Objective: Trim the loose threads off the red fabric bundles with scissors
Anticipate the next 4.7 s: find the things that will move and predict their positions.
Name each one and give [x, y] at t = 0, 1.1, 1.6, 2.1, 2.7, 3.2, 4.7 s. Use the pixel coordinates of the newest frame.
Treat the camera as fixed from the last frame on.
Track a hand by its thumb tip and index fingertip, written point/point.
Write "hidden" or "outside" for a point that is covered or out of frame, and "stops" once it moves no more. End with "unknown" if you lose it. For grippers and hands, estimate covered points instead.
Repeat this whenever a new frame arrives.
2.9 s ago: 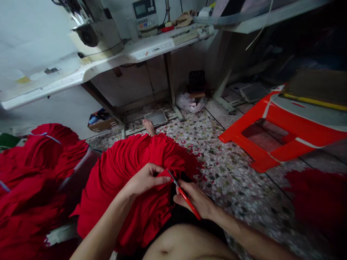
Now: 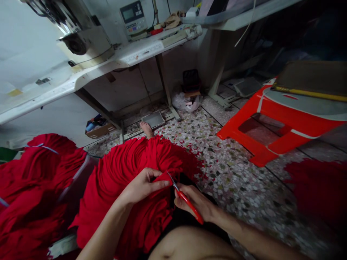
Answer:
red-handled scissors: [183, 196] [186, 186] [187, 183] [184, 188] [179, 192] [183, 196] [189, 180]
right hand: [171, 201]/[180, 203] [174, 191]/[184, 194] [174, 188]/[185, 195] [174, 194]/[180, 195] [167, 200]/[179, 199] [173, 202]/[181, 202] [176, 182]/[187, 190]

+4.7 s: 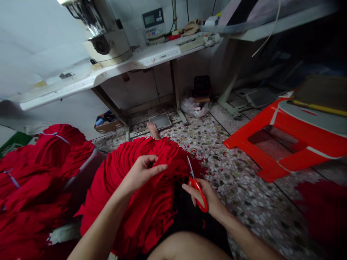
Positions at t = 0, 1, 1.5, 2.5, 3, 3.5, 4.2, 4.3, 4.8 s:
red-handled scissors: [195, 185] [188, 197] [189, 201] [189, 196] [141, 208] [191, 187] [183, 197] [183, 196] [186, 199]
bundle of red fabric pieces: [137, 188] [138, 187] [139, 187] [137, 188] [151, 180] [136, 186] [134, 192] [133, 193] [137, 189]
left hand: [166, 166]/[162, 167] [174, 177]/[173, 181] [180, 187]/[179, 192] [157, 166]/[156, 166] [154, 170]/[150, 168] [163, 172]/[162, 176] [167, 179]/[166, 183] [167, 179]/[165, 183] [174, 183]/[172, 187]
right hand: [182, 185]/[192, 195] [175, 203]/[187, 205] [176, 205]/[185, 205] [175, 207]/[177, 215] [193, 169]/[181, 174] [184, 189]/[178, 201] [171, 200]/[180, 202] [171, 202]/[182, 203] [178, 202]/[183, 206]

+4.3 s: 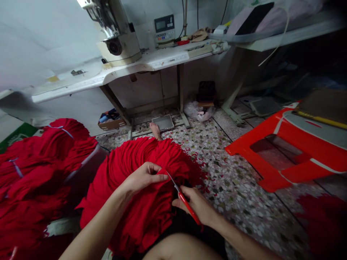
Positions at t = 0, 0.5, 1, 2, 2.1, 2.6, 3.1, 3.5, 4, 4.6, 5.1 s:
red-handled scissors: [183, 198] [187, 201] [192, 204] [204, 167] [210, 170] [196, 180] [192, 183] [192, 154] [192, 161] [192, 187] [186, 192]
left hand: [171, 178]/[168, 182] [177, 183]/[174, 187] [169, 198]/[166, 201] [159, 168]/[160, 167] [159, 168]/[160, 165] [160, 168]/[161, 163] [164, 166]/[159, 162] [172, 172]/[168, 164] [171, 169]/[168, 172] [168, 166]/[165, 170] [173, 171]/[171, 176]
right hand: [172, 202]/[182, 204] [178, 203]/[183, 207] [178, 212]/[190, 210] [193, 165]/[198, 166] [197, 168]/[204, 170] [182, 182]/[190, 184] [178, 185]/[186, 190] [174, 159]/[183, 163] [173, 168]/[184, 167] [184, 186]/[187, 193] [173, 193]/[181, 198]

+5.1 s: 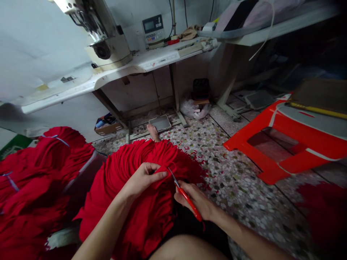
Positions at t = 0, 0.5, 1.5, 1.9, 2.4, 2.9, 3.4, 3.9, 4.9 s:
red-handled scissors: [184, 194] [186, 199] [185, 199] [192, 200] [189, 192] [192, 183] [191, 167] [189, 189] [185, 194]
left hand: [169, 173]/[168, 178] [171, 174]/[169, 179] [174, 182]/[173, 187] [154, 205]/[154, 207] [161, 161]/[158, 160] [168, 190]/[166, 182] [170, 181]/[164, 180] [163, 169]/[159, 173] [170, 173]/[169, 177]
right hand: [172, 196]/[180, 199] [176, 203]/[183, 205] [172, 203]/[180, 204] [178, 206]/[190, 208] [177, 198]/[188, 201] [176, 192]/[186, 191] [175, 176]/[185, 176] [180, 190]/[184, 196] [174, 200]/[184, 202]

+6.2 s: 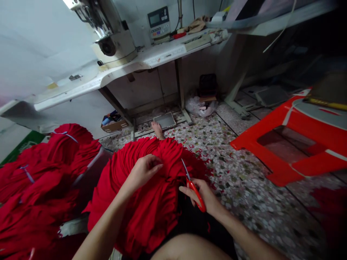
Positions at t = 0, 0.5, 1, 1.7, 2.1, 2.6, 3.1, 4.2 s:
red-handled scissors: [192, 186] [196, 189] [196, 180] [193, 194] [192, 191] [192, 195] [202, 186] [195, 191]
left hand: [163, 165]/[162, 165] [170, 169]/[166, 167] [178, 176]/[174, 176] [179, 174]/[178, 175] [178, 176]/[177, 178] [182, 180]/[181, 181] [173, 214]/[172, 215] [172, 165]/[167, 166]
right hand: [180, 188]/[190, 194] [184, 192]/[194, 197] [183, 187]/[192, 188] [181, 197]/[188, 194] [181, 198]/[193, 198] [181, 199]/[190, 197] [190, 186]/[197, 196] [186, 196]/[193, 201]

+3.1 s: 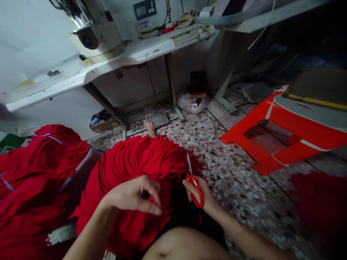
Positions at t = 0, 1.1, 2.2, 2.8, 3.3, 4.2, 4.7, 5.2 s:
red-handled scissors: [192, 181] [185, 187] [185, 192] [189, 200] [185, 185] [181, 191] stops
bundle of red fabric pieces: [134, 186] [132, 186] [133, 186] [135, 186] [131, 190] [128, 191] [129, 191] [131, 189]
left hand: [163, 211]/[162, 212] [161, 162]/[156, 164] [170, 176]/[167, 180] [163, 205]/[162, 207] [148, 158]/[145, 159] [159, 172]/[154, 176] [161, 171]/[157, 177] [167, 177]/[164, 180]
right hand: [180, 182]/[188, 191] [177, 192]/[184, 196] [175, 195]/[182, 200] [175, 209]/[188, 206] [177, 187]/[181, 193] [170, 196]/[177, 196] [163, 193]/[176, 194] [166, 195]/[174, 192]

